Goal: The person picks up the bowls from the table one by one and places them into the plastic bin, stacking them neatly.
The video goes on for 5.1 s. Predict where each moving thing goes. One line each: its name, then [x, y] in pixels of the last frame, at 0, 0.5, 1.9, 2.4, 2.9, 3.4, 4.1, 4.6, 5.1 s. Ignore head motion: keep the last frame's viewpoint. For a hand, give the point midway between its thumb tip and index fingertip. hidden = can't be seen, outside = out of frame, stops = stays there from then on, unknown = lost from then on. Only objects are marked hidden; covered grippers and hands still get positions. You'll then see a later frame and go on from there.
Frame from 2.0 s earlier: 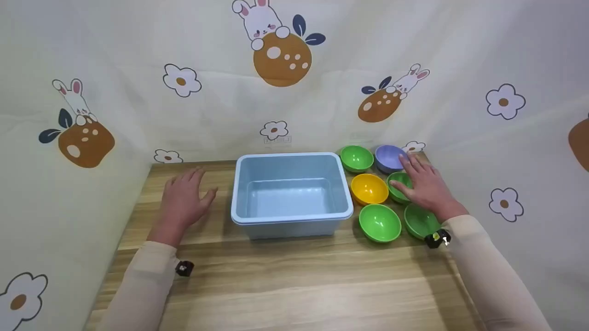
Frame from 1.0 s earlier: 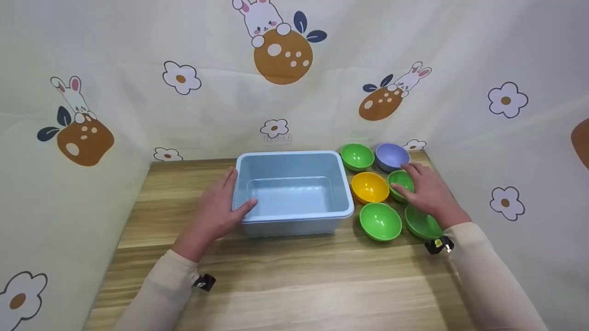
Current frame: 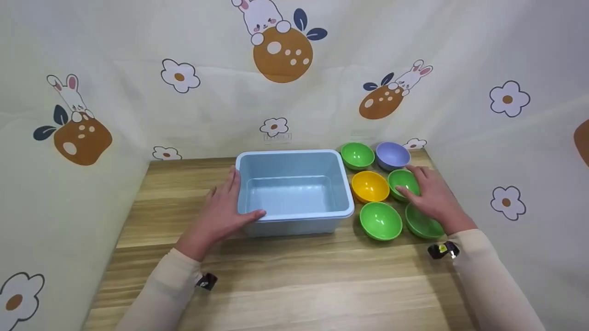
green plastic bowl: [424, 222] [424, 222] [423, 218] [423, 217] [426, 213] [422, 197] [389, 182] [372, 175] [354, 168]
right hand: [397, 179] [409, 193] [419, 219] [418, 218] [420, 212] [416, 197] [382, 182] [365, 176] [347, 171]

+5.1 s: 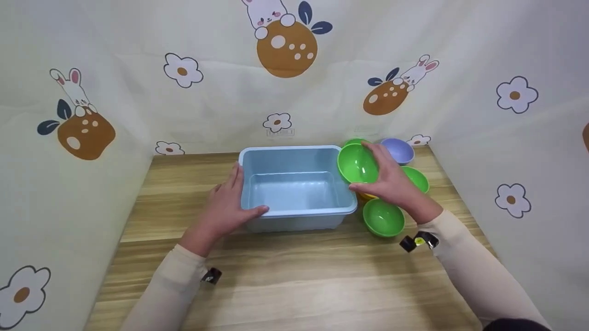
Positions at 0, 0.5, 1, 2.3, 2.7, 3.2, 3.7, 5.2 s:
green plastic bowl: [358, 165] [341, 161] [323, 161] [293, 165] [284, 163] [277, 166] [270, 176] [267, 191]
right hand: [350, 167] [333, 163] [316, 165] [284, 166] [276, 165] [270, 170] [263, 180] [261, 194]

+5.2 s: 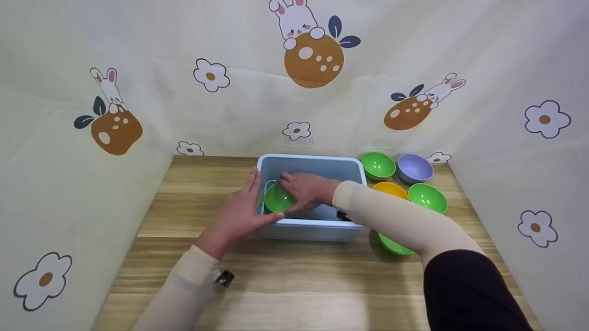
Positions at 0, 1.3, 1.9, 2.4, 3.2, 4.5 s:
right hand: [276, 201] [276, 198] [297, 175] [344, 182] [394, 209] [396, 231]

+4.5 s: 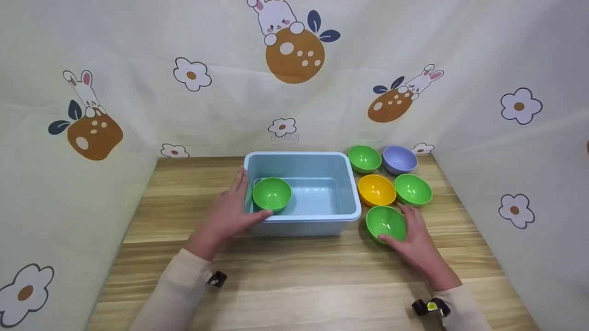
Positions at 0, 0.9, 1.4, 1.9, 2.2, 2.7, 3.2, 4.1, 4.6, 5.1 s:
green plastic bowl: [387, 224] [384, 224] [384, 225] [385, 224] [384, 225] [389, 221] [393, 210] [382, 187] [373, 180] [364, 174]
right hand: [384, 221] [382, 226] [381, 226] [381, 225] [380, 225] [384, 222] [388, 212] [377, 191] [367, 183] [359, 178]

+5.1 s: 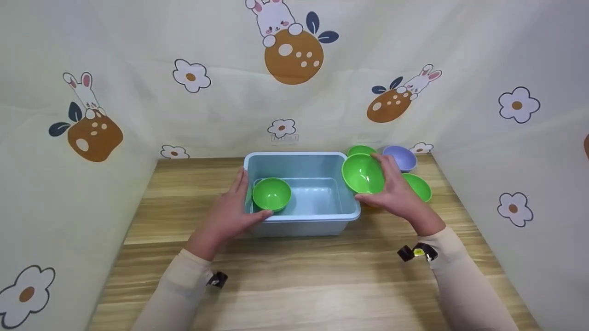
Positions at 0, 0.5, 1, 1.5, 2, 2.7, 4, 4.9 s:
green plastic bowl: [364, 175] [350, 170] [341, 170] [332, 168] [320, 168] [304, 163] [279, 170] [272, 186]
right hand: [359, 179] [345, 175] [336, 174] [328, 171] [315, 171] [299, 167] [275, 173] [267, 189]

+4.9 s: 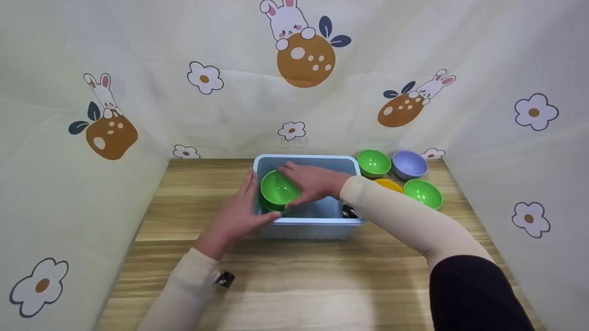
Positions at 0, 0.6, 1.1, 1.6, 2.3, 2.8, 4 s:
right hand: [276, 191] [276, 194] [277, 199] [277, 199] [279, 197] [292, 190] [363, 185]

